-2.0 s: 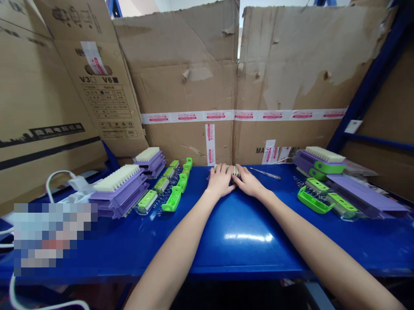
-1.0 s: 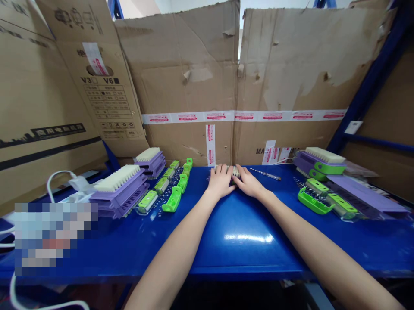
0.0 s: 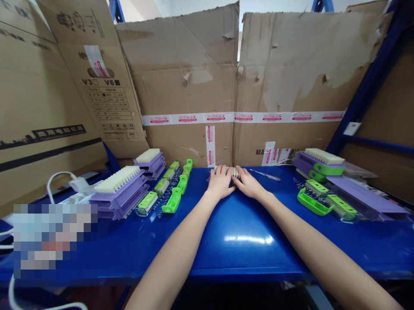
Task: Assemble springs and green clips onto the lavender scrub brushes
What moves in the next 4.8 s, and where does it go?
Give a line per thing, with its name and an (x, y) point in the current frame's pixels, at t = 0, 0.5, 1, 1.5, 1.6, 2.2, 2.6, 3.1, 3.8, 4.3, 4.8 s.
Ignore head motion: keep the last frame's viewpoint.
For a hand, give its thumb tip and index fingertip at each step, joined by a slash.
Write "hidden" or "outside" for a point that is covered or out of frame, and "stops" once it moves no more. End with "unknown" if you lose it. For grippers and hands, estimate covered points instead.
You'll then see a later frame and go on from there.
left hand: (234, 186)/(232, 169) (234, 185)/(231, 169) (234, 185)/(232, 169) (235, 185)/(230, 169) (235, 185)/(230, 169) (235, 183)/(226, 166) (242, 188)/(232, 171) (232, 179)/(230, 169) (226, 178)/(233, 170) (231, 177)/(228, 169) (230, 181)/(227, 168)
right hand: (233, 177)/(234, 166) (233, 177)/(234, 166) (233, 177)/(234, 166) (232, 178)/(233, 166) (232, 177)/(234, 167) (236, 171)/(234, 166) (238, 168)/(235, 165) (241, 164)/(233, 166) (242, 165)/(237, 164) (241, 165)/(236, 165) (239, 168)/(235, 166)

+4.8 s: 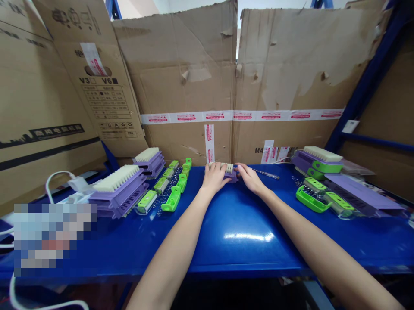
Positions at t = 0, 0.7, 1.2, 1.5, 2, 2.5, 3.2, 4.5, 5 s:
metal coil spring: hidden hidden hidden hidden (290, 175) (274, 170) (254, 182) (249, 161) (243, 160)
metal coil spring: (297, 182) (297, 182) (295, 179) (293, 178) (291, 175) (276, 168) (256, 175) (260, 160) (255, 158)
left hand: (229, 179)/(226, 167) (230, 179)/(226, 167) (230, 179)/(226, 166) (230, 179)/(226, 167) (230, 179)/(226, 166) (230, 179)/(227, 166) (230, 179)/(227, 166) (241, 183)/(235, 168) (238, 177)/(234, 170)
right hand: (238, 166)/(234, 164) (265, 166)/(267, 162) (282, 177)/(283, 173) (285, 176)/(286, 173) (285, 168)/(286, 165) (275, 155)/(270, 152) (257, 156)/(248, 153) (268, 154)/(270, 153) (263, 156)/(263, 152)

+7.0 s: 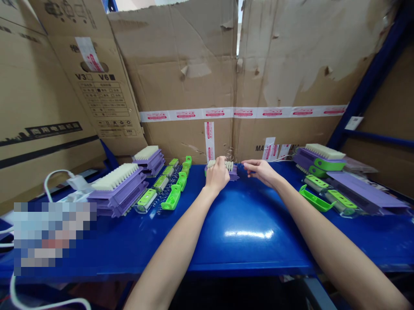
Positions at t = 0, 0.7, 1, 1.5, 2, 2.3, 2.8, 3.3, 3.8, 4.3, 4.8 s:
metal coil spring: (230, 156) (231, 156) (230, 157) (227, 160) (226, 163) stops
metal coil spring: (238, 162) (241, 157) (242, 158) (256, 154) (287, 158) (291, 168) hidden hidden hidden (290, 174) (290, 174)
green and clear plastic clip insert: (316, 183) (316, 183) (316, 183) (316, 183) (316, 183) (316, 183) (316, 183) (319, 184) (317, 183) (281, 181) (250, 179)
left hand: (222, 169)/(226, 160) (224, 169)/(226, 161) (230, 167)/(226, 162) (228, 165)/(224, 160) (229, 166)/(225, 161) stops
right hand: (242, 167)/(240, 165) (245, 164)/(243, 163) (241, 164)/(244, 166) (253, 159)/(259, 158) (274, 167)/(282, 155) (279, 170)/(284, 165) (291, 168)/(297, 165) (303, 172)/(308, 171) (303, 175)/(303, 172) (260, 171)/(255, 164) (245, 172)/(245, 166)

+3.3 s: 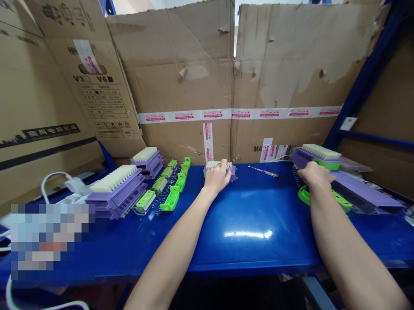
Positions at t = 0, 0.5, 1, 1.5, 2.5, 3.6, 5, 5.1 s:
green and clear plastic clip insert: (315, 183) (313, 182) (279, 181) (248, 179) (246, 174) (236, 182) (236, 186) (236, 186)
right hand: (300, 172)/(304, 171) (300, 175)/(300, 172) (258, 171)/(253, 164) (243, 172)/(243, 167) (246, 172)/(241, 166) (231, 181)/(229, 178) stops

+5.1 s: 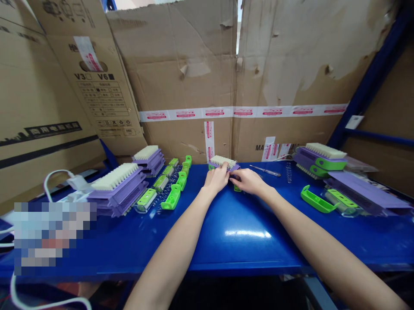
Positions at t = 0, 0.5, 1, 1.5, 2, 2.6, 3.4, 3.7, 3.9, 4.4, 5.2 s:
metal coil spring: hidden hidden hidden hidden (238, 159) (235, 164) (241, 152) (248, 153) (254, 156) stops
left hand: (228, 173)/(227, 166) (229, 174)/(228, 167) (229, 175)/(229, 170) (227, 171)/(226, 165) (232, 168)/(230, 161) (230, 167)/(231, 162) (239, 172)/(237, 169) (235, 168)/(234, 168) stops
right hand: (232, 179)/(231, 179) (233, 180)/(231, 180) (232, 181)/(231, 181) (234, 181)/(232, 180) (244, 163)/(244, 154) (236, 169)/(237, 169) (234, 159)/(232, 169) (235, 162)/(236, 163) stops

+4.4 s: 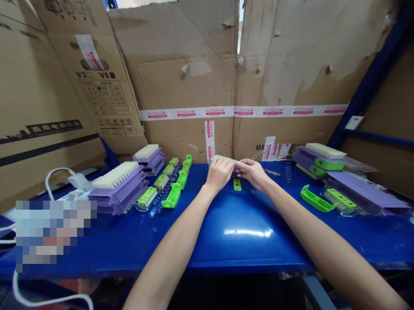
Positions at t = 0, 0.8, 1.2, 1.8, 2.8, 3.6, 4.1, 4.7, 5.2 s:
green and clear plastic clip insert: (237, 184) (237, 184) (237, 184) (237, 184) (237, 184) (237, 184) (237, 184) (238, 186) (234, 177)
left hand: (234, 166)/(234, 165) (233, 166)/(234, 166) (232, 166)/(234, 165) (232, 167)/(234, 168) (233, 168)/(234, 167) (228, 170)/(231, 169) (228, 176)/(232, 179) (240, 188)/(237, 181) (235, 173)/(235, 169)

